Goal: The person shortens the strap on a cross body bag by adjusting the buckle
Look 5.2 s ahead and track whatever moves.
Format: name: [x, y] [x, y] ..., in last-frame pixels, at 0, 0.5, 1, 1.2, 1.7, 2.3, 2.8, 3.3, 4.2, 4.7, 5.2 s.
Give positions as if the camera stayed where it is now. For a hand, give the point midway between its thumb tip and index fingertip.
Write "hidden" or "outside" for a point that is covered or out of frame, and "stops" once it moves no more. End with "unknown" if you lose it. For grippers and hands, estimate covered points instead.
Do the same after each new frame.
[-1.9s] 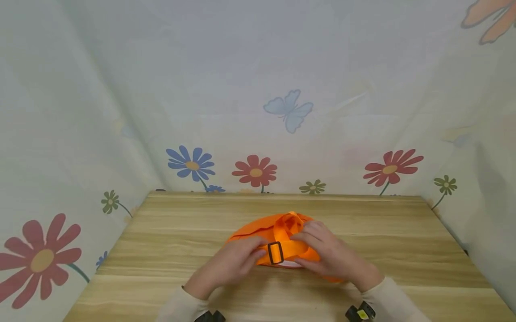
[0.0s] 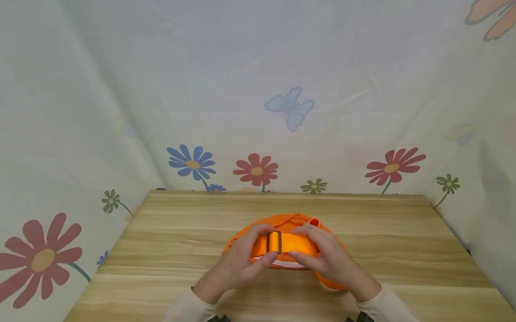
left hand: [271, 239] [265, 237] [264, 237] [266, 238] [272, 241] [265, 238] [268, 240] [269, 246] [269, 249] [263, 247] [252, 247]

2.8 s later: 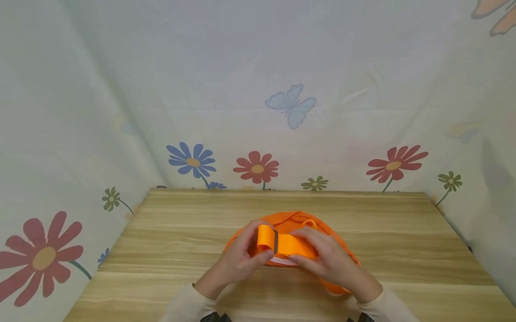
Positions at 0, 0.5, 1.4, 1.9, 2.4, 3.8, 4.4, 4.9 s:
left hand: [269, 238] [270, 244] [270, 247] [264, 245] [253, 245] [269, 251] stops

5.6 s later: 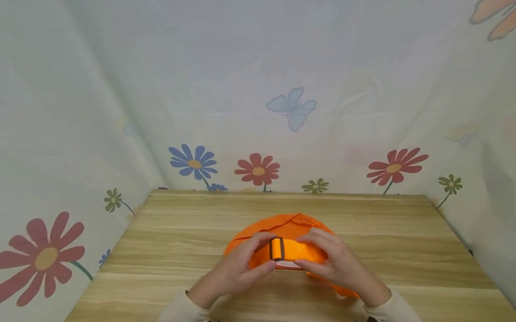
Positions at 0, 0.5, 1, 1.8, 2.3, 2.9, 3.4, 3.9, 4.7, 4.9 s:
left hand: [272, 246] [273, 245] [272, 245] [267, 246] [270, 248] [267, 248] [265, 249] [269, 252] [278, 257] [275, 256]
right hand: [288, 251] [284, 251] [280, 253] [285, 252] [278, 256] [284, 253] [286, 251] [284, 254] stops

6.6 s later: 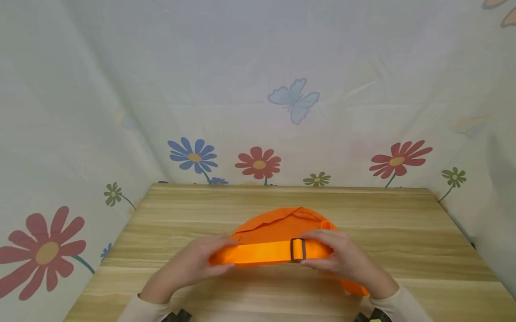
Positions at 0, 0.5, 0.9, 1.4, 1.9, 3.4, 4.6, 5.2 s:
left hand: [235, 254] [234, 257] [260, 251] [281, 252] [271, 250] [279, 244] [265, 237] [267, 238]

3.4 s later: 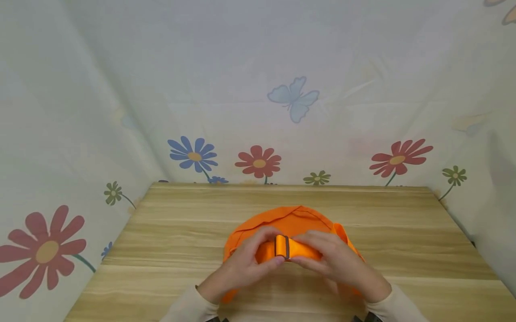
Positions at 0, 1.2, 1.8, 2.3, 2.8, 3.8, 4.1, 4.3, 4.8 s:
left hand: [279, 243] [265, 236] [267, 237] [274, 247] [276, 252] [264, 248] [256, 249] [250, 250] [246, 251]

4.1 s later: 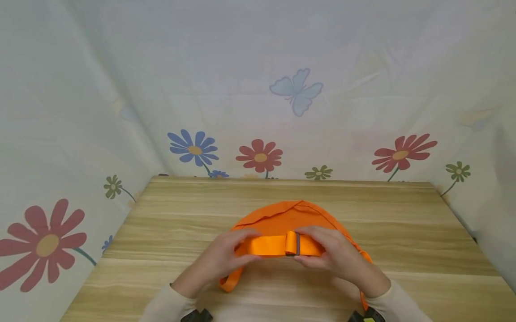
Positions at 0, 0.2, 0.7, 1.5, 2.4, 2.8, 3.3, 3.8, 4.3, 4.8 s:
left hand: [257, 244] [251, 245] [247, 247] [287, 244] [272, 240] [276, 234] [277, 234] [280, 239] [274, 235] [273, 234]
right hand: [288, 244] [289, 244] [288, 244] [287, 243] [298, 239] [299, 240] [296, 243] [290, 246] stops

